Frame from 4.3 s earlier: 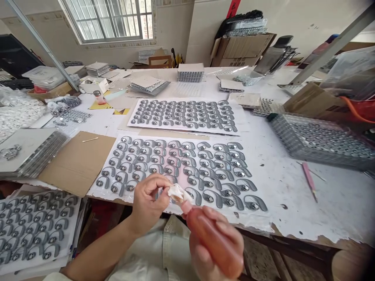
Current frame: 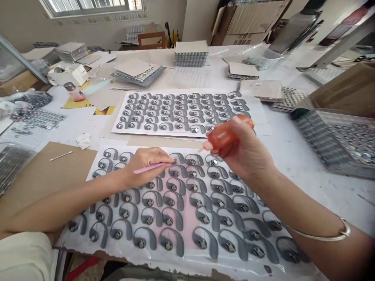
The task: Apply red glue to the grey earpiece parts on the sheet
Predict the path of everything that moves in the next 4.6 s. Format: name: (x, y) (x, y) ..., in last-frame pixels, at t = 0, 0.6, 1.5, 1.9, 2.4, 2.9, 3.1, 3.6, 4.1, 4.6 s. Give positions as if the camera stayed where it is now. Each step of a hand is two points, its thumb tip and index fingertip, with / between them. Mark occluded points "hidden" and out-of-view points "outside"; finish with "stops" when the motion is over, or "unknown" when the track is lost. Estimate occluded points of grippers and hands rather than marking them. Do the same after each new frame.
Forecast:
red glue bottle: (227, 133) (191, 145) (183, 152) (183, 152) (183, 152) (184, 152) stops
pink tweezers: (152, 167) (154, 187) (155, 189) stops
left hand: (169, 165)/(176, 163) (167, 170)/(164, 175) stops
right hand: (237, 119)/(224, 137) (182, 144)/(183, 142) (173, 153)/(176, 151) (173, 152)/(175, 152) stops

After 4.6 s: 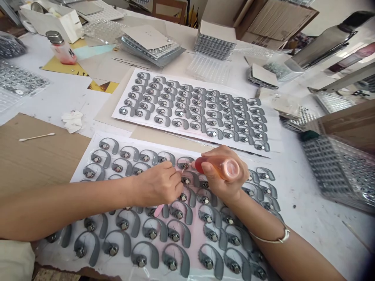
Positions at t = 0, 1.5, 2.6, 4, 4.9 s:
red glue bottle: (217, 167) (223, 182) (220, 187) (223, 184) (223, 178)
pink tweezers: (164, 202) (164, 193) (162, 194) (165, 180) (163, 178)
right hand: (201, 162)/(204, 163) (208, 179)/(216, 170) (205, 182)/(212, 174) (210, 180)/(213, 174) (215, 174)/(213, 171)

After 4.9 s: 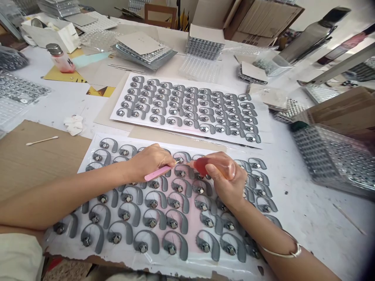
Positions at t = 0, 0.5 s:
red glue bottle: (214, 167) (258, 148)
right hand: (207, 164)/(205, 162) (262, 141)/(251, 147)

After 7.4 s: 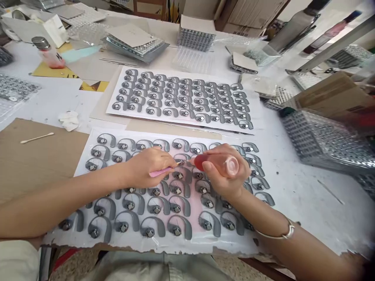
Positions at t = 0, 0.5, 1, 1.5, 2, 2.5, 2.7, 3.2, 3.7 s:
red glue bottle: (216, 164) (215, 164) (212, 165) (211, 167) (211, 169) (211, 170) (211, 170) (210, 172) (208, 172)
right hand: (201, 161)/(208, 155) (201, 161)/(208, 156) (198, 162)/(206, 157) (196, 165)/(205, 157) (197, 166)/(206, 159) (198, 166)/(206, 161) (198, 166)/(206, 162) (197, 168)/(204, 163) (197, 169)/(204, 163)

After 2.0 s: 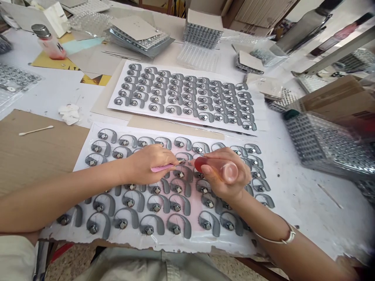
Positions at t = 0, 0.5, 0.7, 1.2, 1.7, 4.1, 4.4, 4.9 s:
red glue bottle: (216, 169) (216, 170) (216, 170) (214, 171) (213, 172) (275, 150) stops
pink tweezers: (165, 168) (165, 167) (165, 166) (164, 166) (164, 164) (157, 179) (161, 178) (161, 179)
cotton swab: (330, 196) (330, 196) (330, 196) (330, 196) (330, 196) (333, 195) (299, 167) (192, 164)
left hand: (175, 166)/(177, 170) (175, 166)/(178, 169) (174, 166)/(177, 170) (175, 165)/(177, 170) (175, 165)/(179, 168) (160, 168)/(186, 171) (168, 171)/(177, 174) (167, 173)/(171, 176)
right hand: (200, 165)/(210, 158) (201, 165)/(210, 161) (201, 165)/(209, 162) (200, 167)/(207, 163) (199, 168)/(208, 162) (372, 197)/(367, 209) (302, 171)/(301, 176) (200, 167)/(195, 164)

